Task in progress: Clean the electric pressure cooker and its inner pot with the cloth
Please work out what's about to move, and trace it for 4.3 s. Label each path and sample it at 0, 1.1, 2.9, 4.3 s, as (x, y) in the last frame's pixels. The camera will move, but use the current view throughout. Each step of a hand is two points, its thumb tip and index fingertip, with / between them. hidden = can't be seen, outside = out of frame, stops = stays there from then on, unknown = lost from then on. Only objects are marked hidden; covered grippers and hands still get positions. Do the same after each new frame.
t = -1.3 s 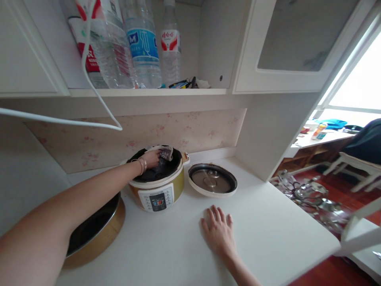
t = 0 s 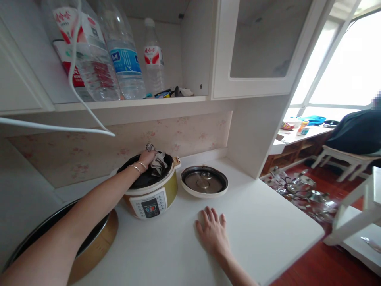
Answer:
grey patterned cloth: (157, 162) (149, 268) outside outside
gold and black inner pot: (74, 241) (74, 241) outside (146, 167)
left hand: (162, 155)/(162, 156) outside outside (122, 178)/(120, 182)

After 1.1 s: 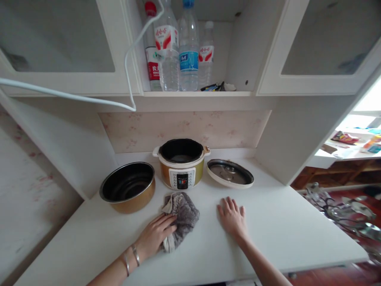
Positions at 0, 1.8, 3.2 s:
grey patterned cloth: (181, 218) (163, 223) (163, 223)
gold and black inner pot: (129, 187) (107, 146) (181, 148)
left hand: (164, 238)/(179, 229) (78, 180)/(71, 166) (167, 151)/(165, 154)

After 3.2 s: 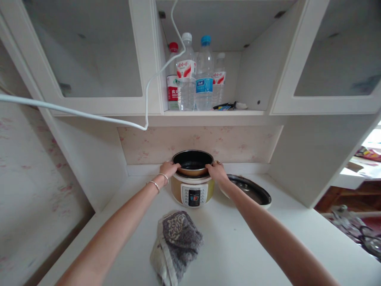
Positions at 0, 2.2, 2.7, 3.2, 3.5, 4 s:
grey patterned cloth: (176, 245) (184, 238) (183, 243) (183, 243) (181, 242) (179, 240)
white and brown cooker lid: (250, 191) (245, 186) (256, 186) (242, 175) (233, 168) (200, 164)
left hand: (180, 165)/(178, 169) (187, 231)/(189, 221) (187, 233)/(188, 221) (186, 235)/(187, 223) stops

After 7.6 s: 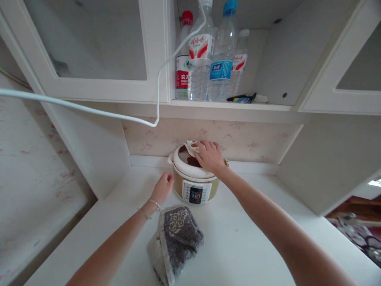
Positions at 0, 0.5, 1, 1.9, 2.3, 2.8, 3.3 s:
grey patterned cloth: (177, 241) (182, 233) (163, 152) (229, 150) (217, 167) (179, 140) (215, 142)
left hand: (173, 178)/(173, 177) (177, 260)/(182, 229) (165, 159)/(160, 149) (225, 153)/(227, 152) (205, 175)/(218, 170) (179, 142)/(176, 139) (215, 143)/(215, 143)
right hand: (196, 153)/(197, 145) (224, 219)/(224, 216) (228, 232)/(225, 230) (228, 229)/(224, 230) stops

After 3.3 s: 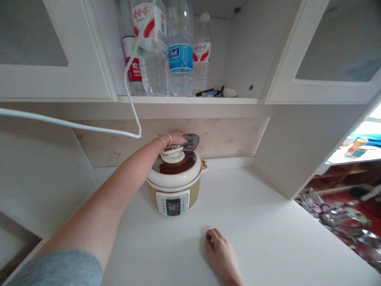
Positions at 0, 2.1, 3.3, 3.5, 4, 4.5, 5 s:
grey patterned cloth: (189, 143) hidden (163, 176) (190, 174) (165, 162) (143, 152) (166, 180)
right hand: (209, 239)/(206, 241) (210, 239)/(207, 241) (159, 198)/(159, 171) (187, 173)/(191, 159) unknown

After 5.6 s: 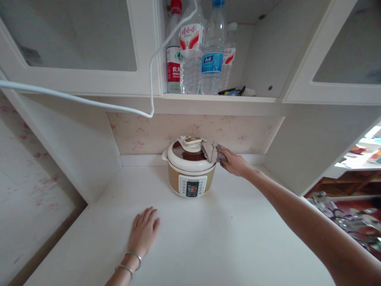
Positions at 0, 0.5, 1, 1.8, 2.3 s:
grey patterned cloth: (213, 153) (267, 196) (268, 221) (269, 218) (269, 218)
electric pressure cooker body: (192, 178) (192, 178) (192, 178) (203, 179) (209, 180)
right hand: (224, 161)/(219, 151) (276, 194)/(272, 197) (278, 213)/(278, 210) (218, 234)/(214, 219) (217, 234)/(214, 219)

